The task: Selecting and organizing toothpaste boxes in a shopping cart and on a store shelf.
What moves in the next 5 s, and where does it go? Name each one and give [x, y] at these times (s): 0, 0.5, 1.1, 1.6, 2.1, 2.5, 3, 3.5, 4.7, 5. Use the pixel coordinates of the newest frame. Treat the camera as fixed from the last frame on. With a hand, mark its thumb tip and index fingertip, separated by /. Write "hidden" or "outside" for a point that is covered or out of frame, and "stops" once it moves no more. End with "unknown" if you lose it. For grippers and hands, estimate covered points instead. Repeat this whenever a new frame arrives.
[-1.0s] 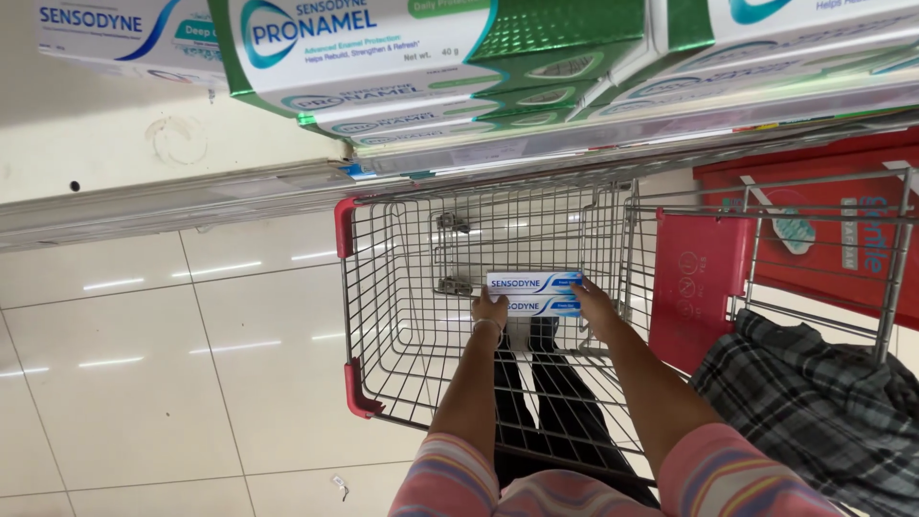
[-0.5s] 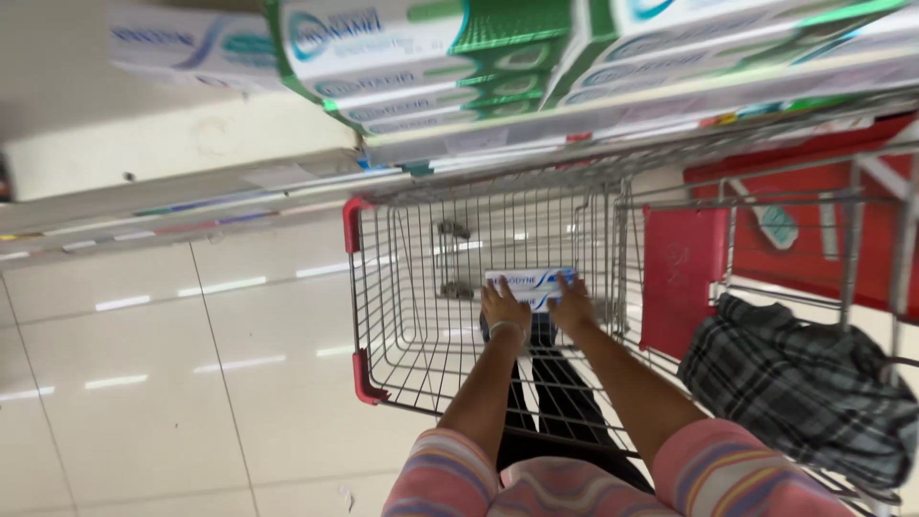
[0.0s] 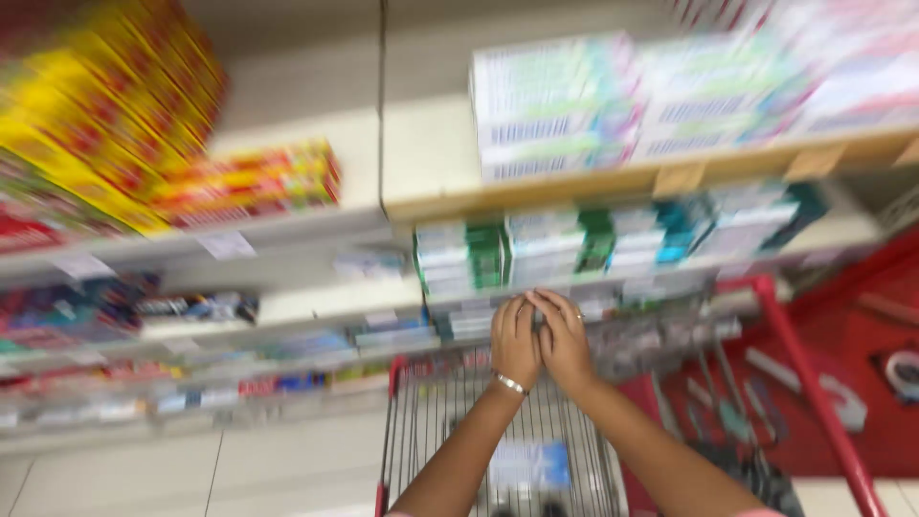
white and blue Sensodyne toothpaste box: hidden hidden hidden hidden [480, 165] [509, 421] [529, 481] [532, 474] [519, 467] hidden
left hand: [533, 325]/[530, 299] outside outside outside [424, 245]/[344, 210] [475, 429]/[455, 422] [494, 484]/[481, 477] [511, 487]/[482, 460] [513, 237]/[506, 190] [486, 188]/[486, 124]
right hand: [547, 324]/[529, 292] outside outside outside [561, 203]/[629, 126] [544, 422]/[557, 397] [555, 489]/[560, 471] [558, 481]/[567, 456] [535, 237]/[546, 183] [530, 178]/[532, 135]

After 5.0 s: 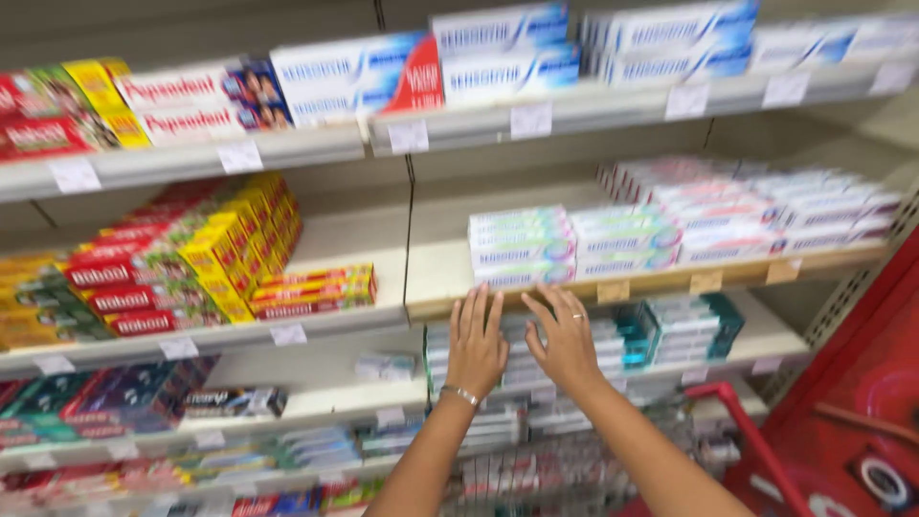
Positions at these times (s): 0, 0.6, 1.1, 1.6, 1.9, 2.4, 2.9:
white and blue Sensodyne toothpaste box: [510, 73] [510, 73] [510, 73] [520, 98] [556, 45] [535, 281] outside
left hand: [498, 333]/[496, 288] [483, 172]/[479, 142] [487, 185]/[472, 158] [490, 183]/[486, 154] [500, 171]/[492, 132] [485, 349]/[439, 319] outside
right hand: [530, 324]/[528, 295] [510, 160]/[517, 131] [508, 181]/[512, 148] [509, 185]/[520, 148] [525, 169]/[544, 133] [579, 343]/[609, 301] outside

